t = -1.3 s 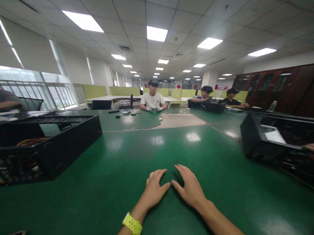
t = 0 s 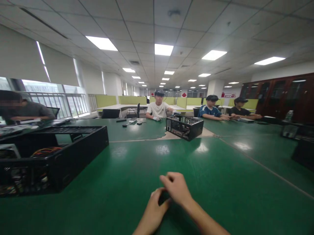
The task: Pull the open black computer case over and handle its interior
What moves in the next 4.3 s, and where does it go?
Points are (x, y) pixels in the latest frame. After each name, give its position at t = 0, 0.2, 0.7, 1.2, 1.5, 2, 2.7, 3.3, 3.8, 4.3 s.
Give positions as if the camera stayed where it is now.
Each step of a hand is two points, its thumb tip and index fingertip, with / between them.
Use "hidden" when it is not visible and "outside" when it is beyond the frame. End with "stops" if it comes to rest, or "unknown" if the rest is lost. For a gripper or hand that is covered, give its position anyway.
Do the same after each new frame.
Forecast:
right hand: (182, 178)/(184, 188) (183, 183)/(190, 194) (181, 188)/(188, 195) (180, 190)/(187, 198) (179, 192)/(187, 200) (179, 194)/(186, 202) (179, 194)/(186, 203) (178, 194)/(186, 204) (178, 194)/(186, 204) (252, 219)/(251, 220)

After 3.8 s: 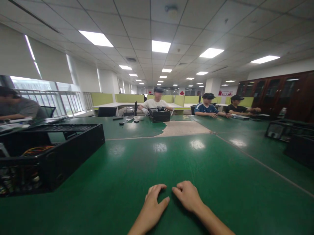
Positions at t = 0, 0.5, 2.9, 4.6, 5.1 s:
open black computer case with teal fan: (300, 150) (300, 150) (194, 206) (287, 129) (287, 129)
right hand: (175, 189)/(182, 198) (245, 210)/(245, 211) (194, 170)/(190, 171) unknown

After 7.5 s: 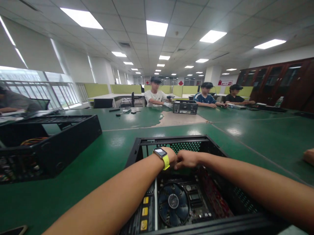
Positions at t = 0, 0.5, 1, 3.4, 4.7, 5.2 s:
open black computer case with dark fan: (184, 189) (180, 167) (176, 150) hidden hidden (303, 143)
right hand: (178, 170)/(178, 170) (192, 184)/(187, 178) (183, 139)/(181, 129) (175, 190)/(185, 195) (178, 191)/(188, 201) unknown

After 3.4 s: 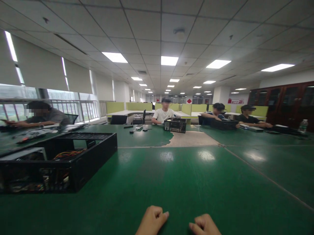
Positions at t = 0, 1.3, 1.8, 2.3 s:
open black computer case with dark fan: hidden hidden outside (273, 187)
left hand: (169, 211)/(158, 221) (169, 215)/(159, 224) (169, 214)/(159, 224) (161, 197)/(149, 207)
right hand: (189, 223)/(200, 231) (193, 225)/outside unknown

